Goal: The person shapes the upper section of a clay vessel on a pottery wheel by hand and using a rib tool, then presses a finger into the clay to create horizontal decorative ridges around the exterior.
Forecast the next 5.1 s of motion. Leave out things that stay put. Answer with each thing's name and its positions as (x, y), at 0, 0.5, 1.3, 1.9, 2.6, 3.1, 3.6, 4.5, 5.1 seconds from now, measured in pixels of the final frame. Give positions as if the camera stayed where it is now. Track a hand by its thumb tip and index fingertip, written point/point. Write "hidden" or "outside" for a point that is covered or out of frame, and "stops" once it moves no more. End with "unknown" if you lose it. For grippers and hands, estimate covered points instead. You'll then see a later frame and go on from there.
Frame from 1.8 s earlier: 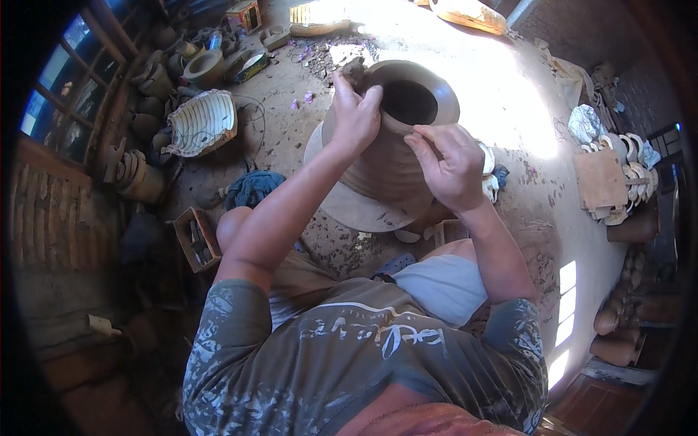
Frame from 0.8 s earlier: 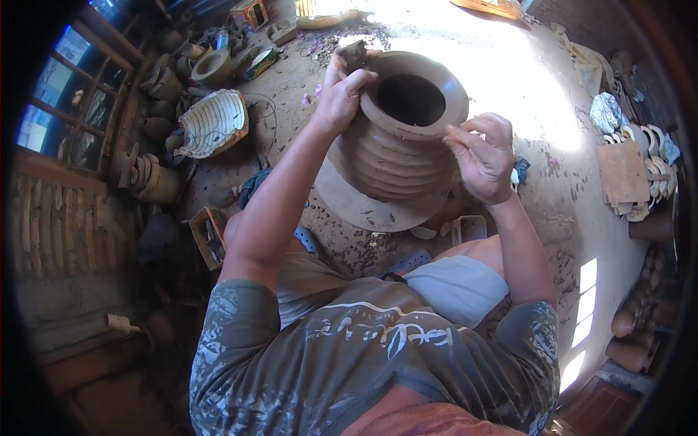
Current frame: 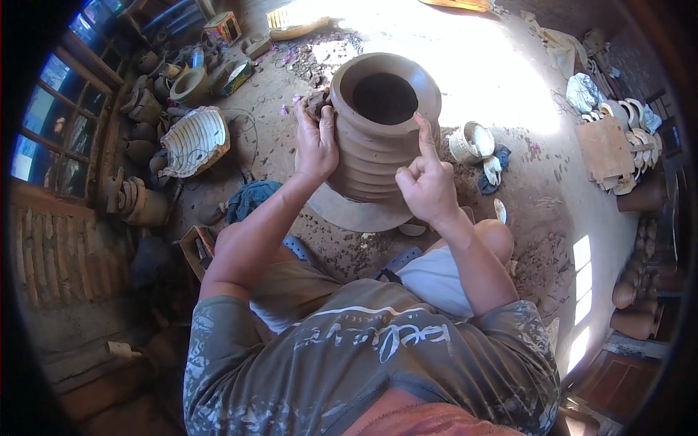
small lump of brown clay: (316, 104) (328, 117) (316, 106) (329, 114) (302, 79) (323, 104) (319, 100) (393, 179) (318, 101)
left hand: (326, 107)/(318, 94) (340, 123)/(325, 105) (327, 108)/(317, 100) (338, 119)/(324, 101) (311, 80)/(299, 75) (330, 106)/(318, 96) (324, 102)/(320, 95) (405, 186)/(400, 174) (326, 99)/(316, 95)
right hand: (409, 169)/(422, 112) (361, 175)/(361, 139) (354, 80)/(358, 87) (347, 84)/(359, 92) (378, 92)/(392, 94) (346, 78)/(360, 89) (413, 127)/(422, 125) (412, 190)/(410, 175) (397, 152)/(398, 141)

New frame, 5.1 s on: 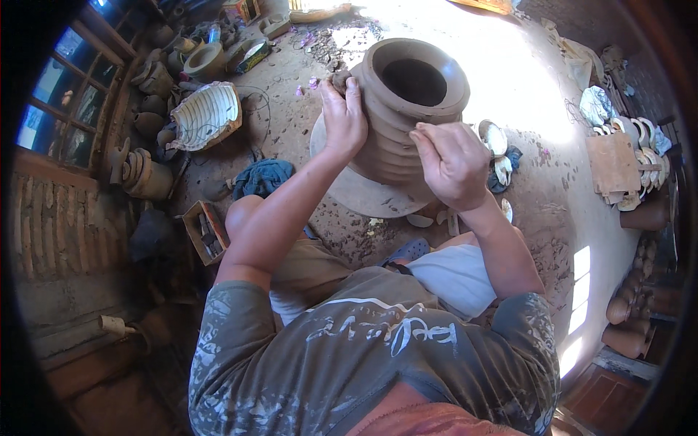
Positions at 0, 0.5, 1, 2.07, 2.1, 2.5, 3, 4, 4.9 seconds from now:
small lump of brown clay: (341, 81) (345, 70) (352, 58) (348, 77) (349, 77) (339, 73) (345, 77) (332, 68) (341, 137)
left hand: (351, 80)/(339, 75) (357, 73)/(343, 63) (360, 62)/(354, 60) (358, 75)/(345, 71) (359, 77)/(345, 72) (349, 74)/(334, 68) (354, 77)/(344, 72) (337, 72)/(339, 66) (342, 141)/(336, 119)
right hand: (422, 137)/(424, 126) (404, 115)/(407, 117) (470, 115)/(471, 108) (371, 68)/(393, 60) (369, 57)/(389, 52) (465, 111)/(464, 102) (407, 110)/(409, 106) (460, 127)/(465, 90) (376, 161)/(376, 127)

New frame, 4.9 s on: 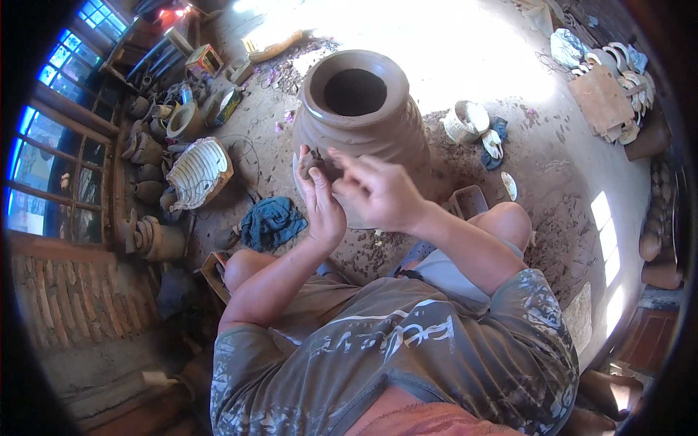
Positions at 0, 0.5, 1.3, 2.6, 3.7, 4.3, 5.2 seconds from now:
small lump of brown clay: (313, 163) (307, 139) (309, 131) (380, 176) (302, 111) (301, 82) (309, 75)
left hand: (313, 168)/(306, 148) (309, 141)/(302, 126) (316, 135)/(301, 117) (384, 168)/(387, 175) (307, 107)/(298, 100) (305, 81)/(308, 78) (314, 73)/(321, 71)
right hand: (343, 179)/(333, 148) (346, 89)/(348, 84) (320, 93)/(334, 93) (394, 186)/(387, 166) (369, 133)/(376, 135) (379, 130)/(400, 135) (398, 122)/(411, 107)

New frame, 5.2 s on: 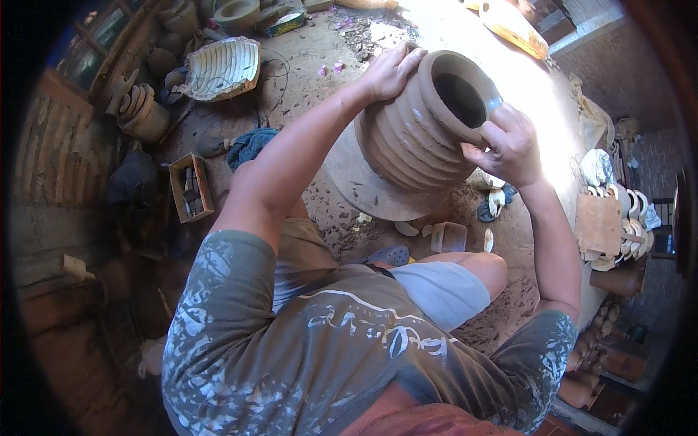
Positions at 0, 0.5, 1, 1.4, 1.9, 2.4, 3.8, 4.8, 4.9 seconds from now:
small lump of brown clay: (410, 48) (406, 53) (399, 64) (386, 72) (424, 199) (441, 202) (384, 56) (372, 82) (373, 85)
left hand: (419, 51)/(420, 52) (417, 56)/(409, 55) (407, 67)/(392, 60) (407, 77)/(402, 80) (441, 178)/(424, 211) (454, 189)/(440, 210) (392, 56)/(383, 51) (386, 86)/(376, 71) (386, 91)/(374, 75)
right hand: (471, 144)/(495, 143) (449, 122)/(478, 123) (429, 98)/(446, 96) (449, 91)/(459, 69) (437, 210)/(441, 191) (453, 212)/(461, 199) (440, 140)/(453, 155) (440, 169)/(464, 142) (431, 171)/(465, 140)

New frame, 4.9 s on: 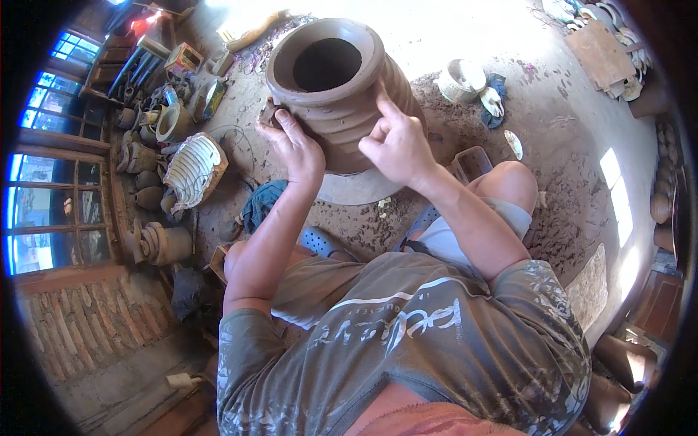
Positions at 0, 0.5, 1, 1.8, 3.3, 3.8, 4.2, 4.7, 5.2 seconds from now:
small lump of brown clay: (270, 113) (262, 114) (369, 150) (396, 150) (347, 149) (268, 101) (261, 83) (260, 77) (264, 97)
left hand: (279, 111)/(268, 104) (255, 121)/(263, 108) (348, 142)/(375, 169) (411, 154)/(401, 157) (331, 124)/(347, 124) (267, 102)/(268, 97) (262, 80)/(268, 77) (263, 75)/(273, 70) (262, 95)/(264, 92)
right hand: (368, 138)/(380, 84) (327, 175)/(323, 138) (383, 166)/(383, 153) (409, 164)/(403, 147) (429, 127)/(429, 117) (383, 108)/(387, 101) (358, 119)/(378, 118) (418, 67)/(416, 58) (385, 141)/(393, 91)

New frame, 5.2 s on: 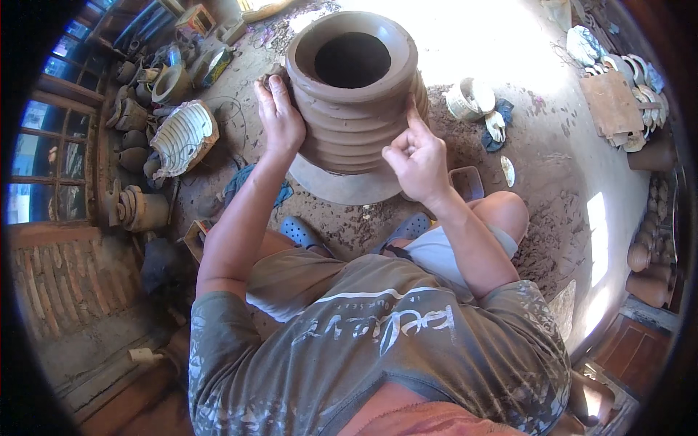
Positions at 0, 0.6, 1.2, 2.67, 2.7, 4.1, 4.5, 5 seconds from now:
small lump of brown clay: (275, 77) (280, 87) (371, 176) (279, 79) (278, 79) (281, 86) (273, 87) (376, 185)
left hand: (274, 75)/(275, 72) (281, 89)/(275, 83) (367, 157)/(379, 190) (279, 79)/(280, 74) (279, 77)/(281, 73) (283, 87)/(280, 81) (275, 86)/(275, 80) (375, 168)/(382, 194)
right hand: (392, 148)/(411, 99) (334, 185)/(327, 140) (389, 187)/(385, 170) (389, 132)/(398, 131) (386, 133)/(397, 133) (376, 165)/(409, 119) (335, 197)/(331, 156) (388, 197)/(384, 172)

